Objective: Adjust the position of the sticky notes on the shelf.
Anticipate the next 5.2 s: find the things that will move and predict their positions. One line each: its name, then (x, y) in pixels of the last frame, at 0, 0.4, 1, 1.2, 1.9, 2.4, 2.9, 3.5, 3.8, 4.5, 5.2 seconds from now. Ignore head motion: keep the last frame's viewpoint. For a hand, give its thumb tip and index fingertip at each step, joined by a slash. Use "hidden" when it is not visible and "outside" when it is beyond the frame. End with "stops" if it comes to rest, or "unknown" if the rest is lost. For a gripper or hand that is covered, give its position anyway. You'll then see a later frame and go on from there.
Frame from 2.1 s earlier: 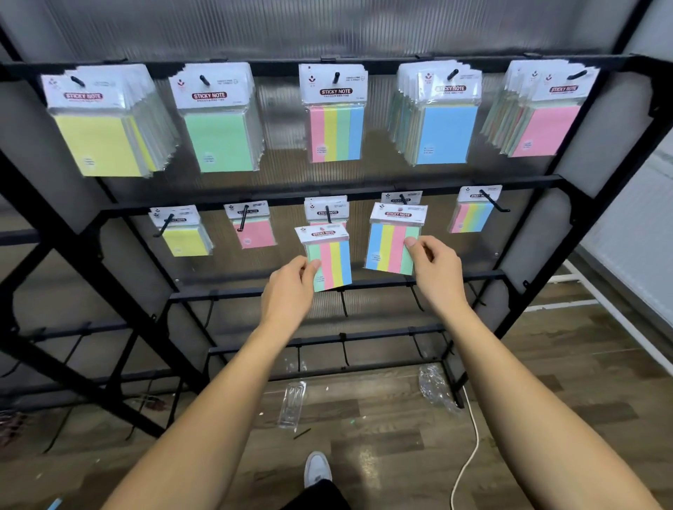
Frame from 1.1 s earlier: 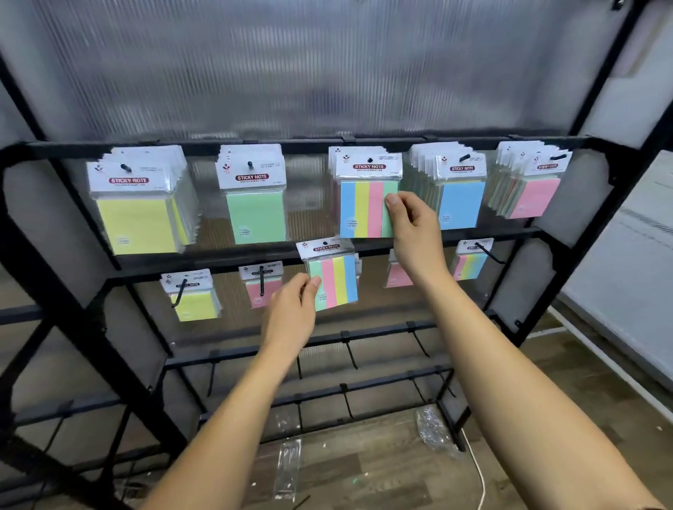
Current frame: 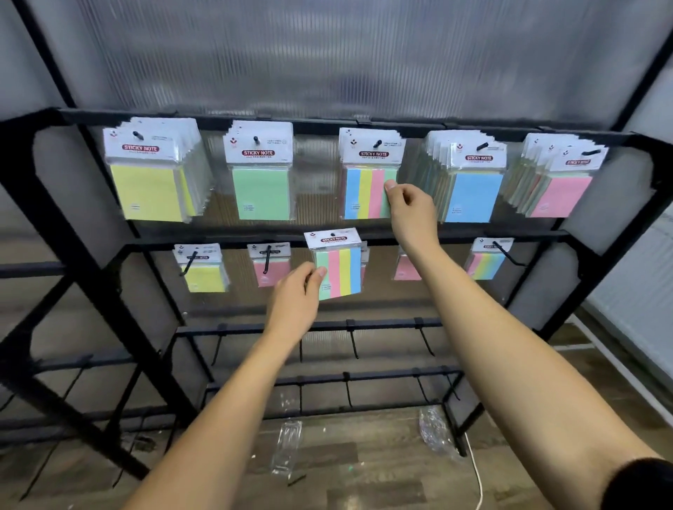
blue-yellow-pink-green striped sticky note pack: (371, 180) (389, 171) (389, 171) (389, 171) hidden hidden hidden hidden hidden hidden hidden
green-pink-yellow-blue striped sticky note pack: (336, 264) (352, 271) (382, 240) (383, 209) (378, 176) (372, 179) (372, 177) (369, 174) stops
left hand: (321, 268)/(320, 288) (337, 278)/(338, 297) (356, 268)/(354, 281) (355, 270)/(352, 282) (347, 256)/(346, 265) (344, 219)/(338, 231) (352, 158)/(339, 178) (343, 198)/(332, 214) (338, 266)/(335, 276) (345, 286)/(326, 283) (355, 287)/(344, 300)
right hand: (391, 181)/(388, 207) (377, 244)/(377, 274) (398, 240)/(395, 249) (403, 210)/(402, 224) (395, 181)/(395, 198) (394, 184)/(400, 200) (393, 158)/(401, 172) (391, 185)/(396, 200) (400, 254)/(404, 269) (413, 280)/(427, 271) (413, 279)/(425, 288)

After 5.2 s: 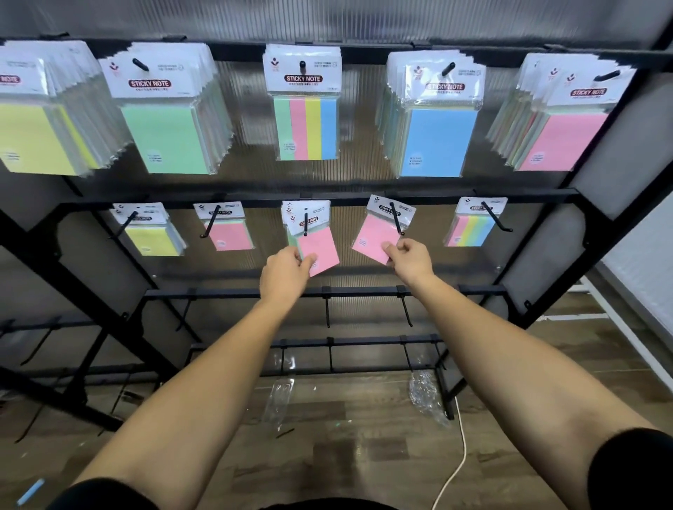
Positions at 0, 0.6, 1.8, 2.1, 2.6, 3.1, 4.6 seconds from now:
pink sticky note pack: (314, 242) (324, 284) (396, 305) (463, 253) (512, 195) (500, 197) (572, 118)
pink sticky note pack: (382, 230) (404, 288) (485, 350) (643, 308) outside outside hidden
left hand: (312, 253)/(300, 268) (312, 294)/(304, 319) (379, 314)/(365, 341) (446, 267)/(435, 295) (504, 210)/(495, 241) (498, 210)/(496, 233) (531, 196)/(523, 219)
right hand: (383, 244)/(396, 256) (411, 283)/(415, 304) (508, 342)/(495, 348) (582, 299)/(562, 306) (647, 158)/(620, 177) (613, 145)/(588, 157) (634, 123)/(603, 145)

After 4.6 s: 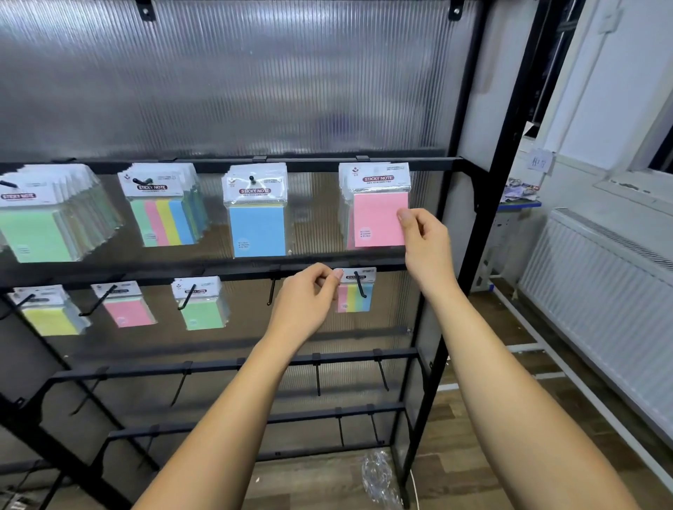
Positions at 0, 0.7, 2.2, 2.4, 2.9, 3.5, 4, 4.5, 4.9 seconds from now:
pink-yellow-green-blue striped sticky note pack: (355, 290) (355, 290) (355, 290) (355, 290) (354, 289) (357, 298) (368, 320) (386, 306) (386, 304)
left hand: (337, 268)/(337, 288) (347, 234)/(348, 254) (342, 260)/(337, 276) (327, 295)/(325, 305) (322, 311)/(320, 318) (316, 316)/(315, 324) (324, 317)/(323, 326) (344, 307)/(328, 296) (349, 301)/(345, 306)
right hand: (403, 211)/(392, 227) (401, 218)/(389, 228) (395, 251)/(396, 266) (383, 291)/(382, 301) (358, 299)/(375, 294) (366, 302)/(374, 311) (384, 314)/(382, 325) (404, 309)/(404, 325) (404, 308)/(401, 318)

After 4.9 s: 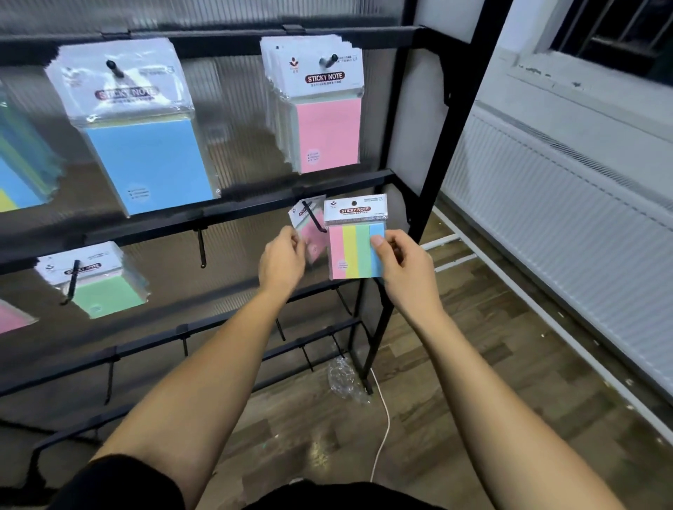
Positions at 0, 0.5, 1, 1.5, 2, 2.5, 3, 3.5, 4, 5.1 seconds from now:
pink-yellow-green-blue striped sticky note pack: (355, 238) (370, 257) (322, 307) (176, 343) outside outside outside outside outside outside
pink sticky note pack: (310, 229) (322, 281) (248, 383) outside outside outside outside outside outside (337, 131)
left hand: (302, 239)/(298, 245) (296, 274)/(301, 280) (218, 353)/(232, 350) (50, 413)/(73, 411) outside outside outside outside outside (286, 208)/(287, 220)
right hand: (377, 238)/(373, 249) (391, 255)/(387, 271) (345, 300)/(338, 313) (208, 330)/(204, 348) (40, 312)/(45, 333) outside outside outside (33, 314)/(42, 337) (370, 132)/(351, 154)

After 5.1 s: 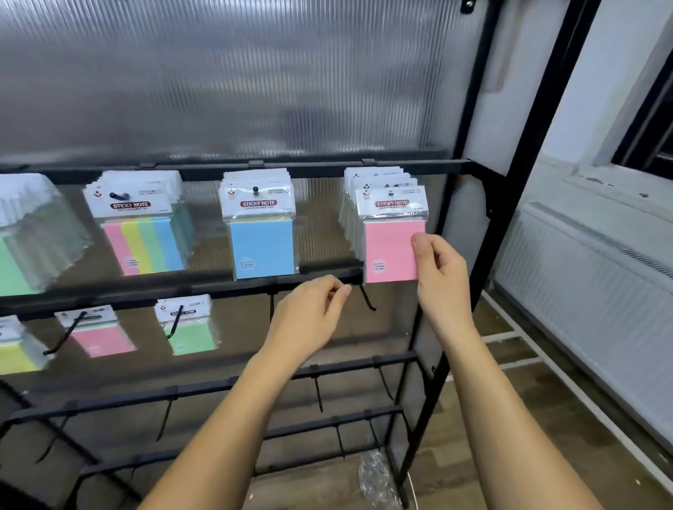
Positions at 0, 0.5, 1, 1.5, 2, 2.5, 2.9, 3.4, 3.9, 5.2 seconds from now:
pink sticky note pack: (393, 234) (393, 226) (384, 224) (391, 226) stops
pink sticky note pack: (98, 331) (98, 331) (98, 331) (98, 331) (98, 331) (98, 331) (98, 331) (104, 328) (100, 344) outside
green sticky note pack: (188, 327) (188, 327) (188, 327) (188, 327) (188, 327) (188, 327) (188, 327) (187, 325) (171, 336) (44, 350)
left hand: (346, 286)/(346, 296) (339, 286)/(337, 293) (333, 290)/(332, 299) (253, 337)/(250, 347) (149, 362)/(149, 370) (116, 362)/(118, 370) (109, 365)/(111, 363) (94, 351)/(76, 346) (82, 355)/(79, 365) outside
right hand: (418, 237)/(402, 251) (416, 226)/(400, 244) (402, 247)/(394, 272) (281, 336)/(273, 352) (187, 355)/(178, 370) (171, 350)/(174, 366) (176, 344)/(196, 343) (183, 333)/(212, 329) (179, 340)/(187, 354) (54, 358)/(53, 371)

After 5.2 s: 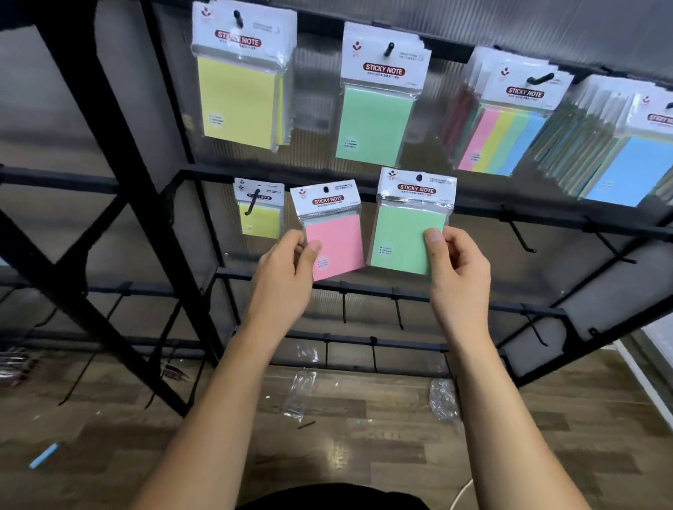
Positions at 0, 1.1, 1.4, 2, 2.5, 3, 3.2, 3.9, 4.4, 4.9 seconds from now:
pink sticky note pack: (330, 230) (319, 193) (314, 195) (361, 229) (512, 236) outside outside outside outside outside
green sticky note pack: (411, 223) (383, 110) (379, 110) (373, 115) stops
left hand: (314, 241)/(310, 257) (299, 203)/(300, 214) (293, 204)/(295, 217) (342, 238)/(336, 256) (500, 243)/(493, 252) outside/(658, 264) outside outside/(664, 242) outside/(655, 240) (659, 242)/(643, 251)
right hand: (432, 233)/(421, 244) (409, 113)/(409, 146) (402, 113)/(407, 149) (413, 214)/(404, 238) (540, 255)/(522, 268) outside outside outside outside outside

